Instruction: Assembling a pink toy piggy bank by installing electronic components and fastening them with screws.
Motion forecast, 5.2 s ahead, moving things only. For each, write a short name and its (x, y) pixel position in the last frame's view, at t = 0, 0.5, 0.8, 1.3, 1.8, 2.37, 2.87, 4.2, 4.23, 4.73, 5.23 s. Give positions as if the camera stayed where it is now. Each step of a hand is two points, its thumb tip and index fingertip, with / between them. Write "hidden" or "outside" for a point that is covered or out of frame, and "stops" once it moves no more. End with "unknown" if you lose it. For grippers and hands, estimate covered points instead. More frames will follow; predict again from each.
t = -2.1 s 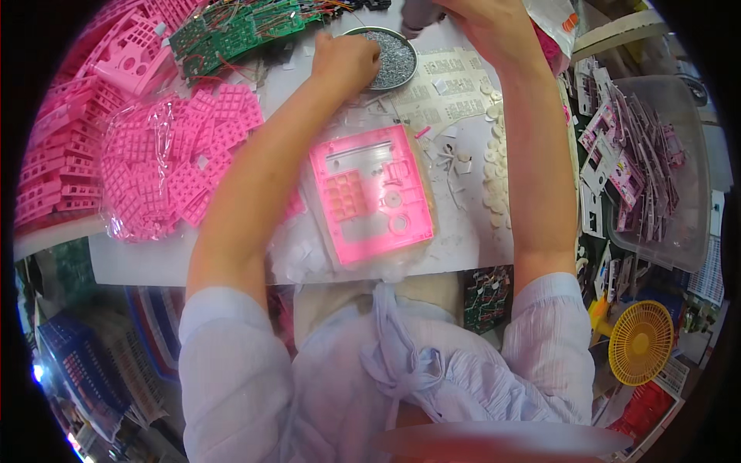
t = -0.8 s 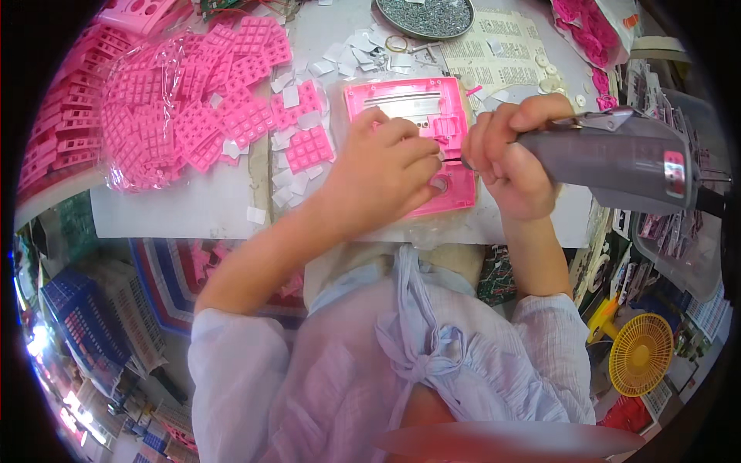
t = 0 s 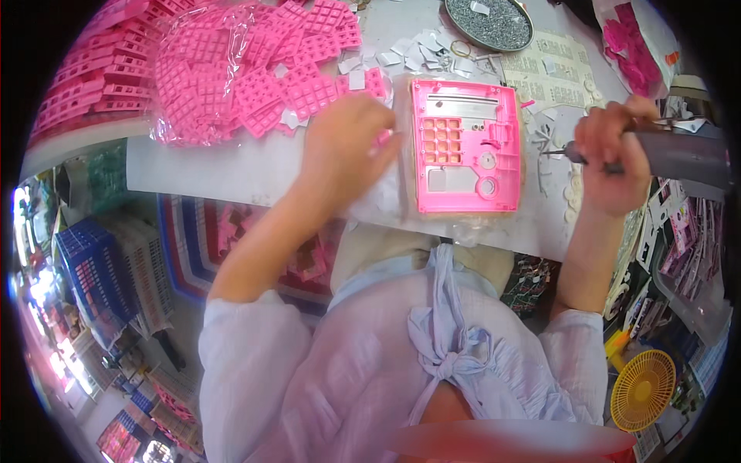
gray electric screwdriver: (660, 153) (655, 51) stops
pink keypad button grid: (380, 138) (351, 118) (448, 190) (445, 138) hidden hidden (446, 141) stops
green and brown circuit board with wires: hidden hidden hidden hidden hidden hidden outside (416, 127) (419, 128) (421, 149) (462, 213)
left hand: (403, 153)/(397, 130) (350, 127)/(350, 110) (414, 188)/(424, 168) (417, 186)/(436, 165) (318, 15)/(314, 5) outside outside (406, 145)/(432, 110) (409, 149)/(439, 112) (414, 175)/(423, 149) (447, 251)/(459, 208)
right hand: (620, 140)/(619, 97) (616, 139)/(663, 123) (453, 179)/(440, 151) (442, 128)/(442, 106) (432, 230)/(432, 140) (434, 225)/(429, 138) (481, 180)/(472, 113) (467, 110)/(440, 122) (453, 118)/(427, 135) (515, 169)/(490, 168) (486, 215)/(469, 181)

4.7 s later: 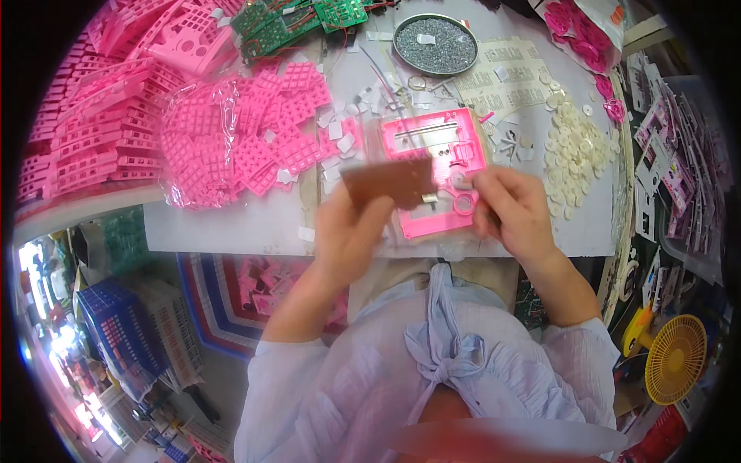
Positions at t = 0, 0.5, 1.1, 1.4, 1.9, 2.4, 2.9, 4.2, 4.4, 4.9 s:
gray electric screwdriver: (587, 18) (587, 18) (587, 18) (587, 18) (576, 21) (564, 24) (581, 46) (602, 189) (599, 175) (542, 108)
green and brown circuit board with wires: (390, 184) (439, 231) (420, 171) stops
left hand: (389, 207)/(393, 184) (435, 268)/(440, 228) (391, 234)/(386, 200) (420, 232)/(414, 193) (416, 228)/(412, 191) (442, 57)/(440, 52) (453, 46)/(444, 50) (421, 190)/(439, 201) (398, 160)/(401, 155) (421, 198)/(420, 189)
right hand: (476, 181)/(456, 186) (459, 228)/(439, 202) (423, 160)/(413, 138) (428, 146)/(424, 116) (468, 149)/(450, 139) outside (531, 41)/(530, 14) (531, 216)/(517, 163) (522, 182)/(513, 138) (445, 124)/(447, 107)

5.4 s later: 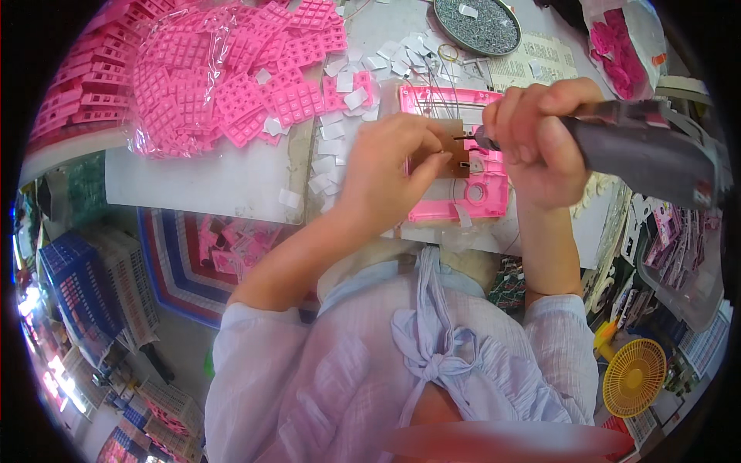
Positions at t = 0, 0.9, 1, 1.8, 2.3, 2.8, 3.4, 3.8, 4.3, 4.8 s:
gray electric screwdriver: (614, 141) (607, 131) (600, 127) (631, 175) (618, 165) (570, 186) (614, 197) (608, 194) (552, 90) (553, 58)
left hand: (434, 159)/(433, 150) (432, 171)/(432, 167) (429, 172)/(428, 168) (442, 166)/(447, 162) (472, 32)/(465, 24) (472, 13)/(465, 11) (427, 183)/(429, 176) (418, 180)/(420, 170) (415, 196)/(414, 185) (451, 223)/(462, 215)
right hand: (542, 123)/(549, 98) (531, 111)/(535, 89) (522, 107)/(526, 87) (571, 173)/(564, 118) (538, 162)/(539, 127) (457, 183)/(476, 162) (545, 228)/(535, 160) (521, 204)/(517, 141) (429, 100)/(438, 90) (446, 69)/(453, 35)

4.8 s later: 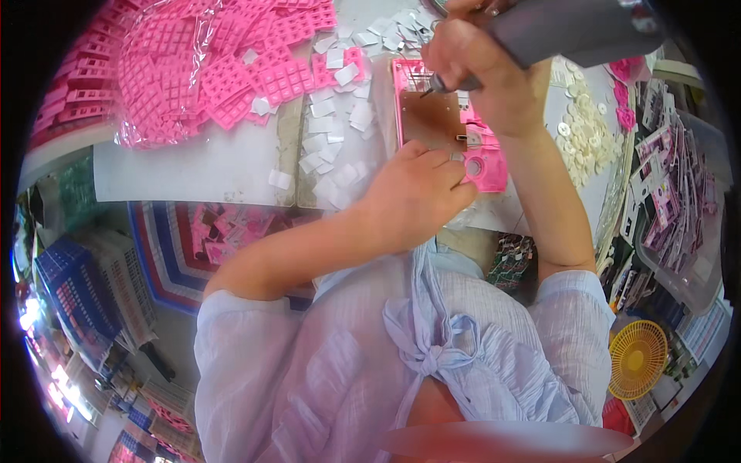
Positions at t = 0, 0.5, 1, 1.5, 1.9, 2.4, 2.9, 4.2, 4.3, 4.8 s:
gray electric screwdriver: (550, 32) (599, 32) stops
left hand: (448, 201)/(460, 192) (414, 139)/(410, 140) (423, 134)/(413, 129) (426, 139)/(425, 136) (426, 154)/(422, 143) (413, 150)/(414, 153) (416, 152)/(412, 153) (428, 165)/(423, 169) stops
right hand: (441, 38)/(447, 6) (444, 143)/(439, 111) (441, 139)/(443, 130) (452, 134)/(451, 128) (444, 144)/(447, 135) (443, 143)/(444, 138) (442, 142)/(443, 137) (438, 173)/(449, 163) stops

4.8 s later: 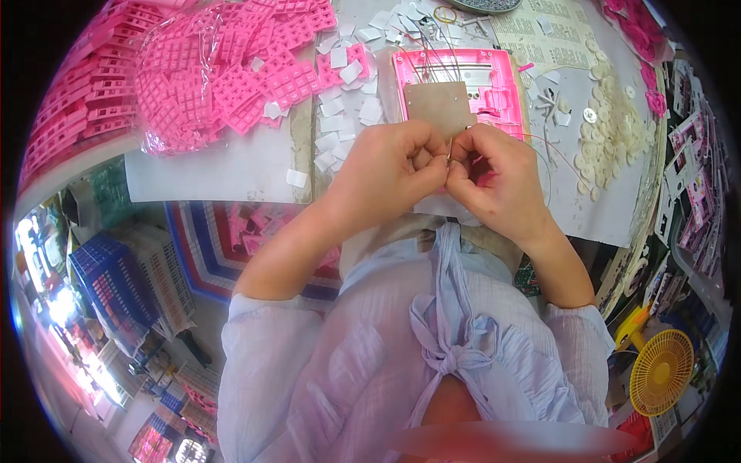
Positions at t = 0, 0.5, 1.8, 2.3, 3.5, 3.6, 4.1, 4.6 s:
left hand: (439, 163)/(432, 165) (436, 164)/(435, 162) (450, 145)/(444, 159) (460, 146)/(450, 161) (436, 155)/(433, 149) (432, 154)/(429, 147) (427, 159)/(420, 154) (426, 158)/(419, 153)
right hand: (451, 169)/(461, 159) (460, 170)/(466, 160) (458, 182)/(461, 168) (459, 175)/(464, 171) (471, 169)/(461, 148) (472, 175)/(462, 157) (465, 183)/(455, 162) (461, 185)/(450, 161)

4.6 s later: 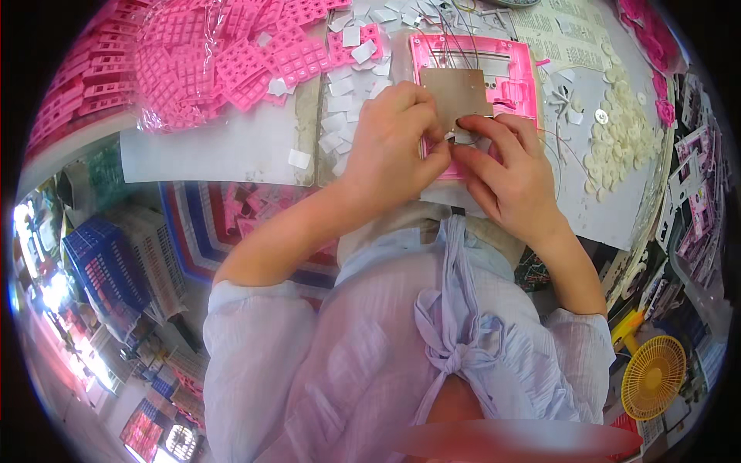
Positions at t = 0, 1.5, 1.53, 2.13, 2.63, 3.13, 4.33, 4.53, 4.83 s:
left hand: (437, 145)/(430, 139) (404, 167)/(398, 168) (401, 157)/(396, 158) (442, 117)/(441, 108) (447, 141)/(450, 130) (480, 161)/(487, 148) (473, 192)/(515, 174) (473, 196)/(511, 172) (476, 192)/(509, 177)
right hand: (471, 175)/(462, 149) (458, 171)/(450, 140) (457, 172)/(449, 140) (466, 183)/(455, 147) (470, 175)/(460, 144) (512, 167)/(508, 158) (526, 193)/(525, 177) (544, 154)/(533, 127) (465, 52)/(480, 51)

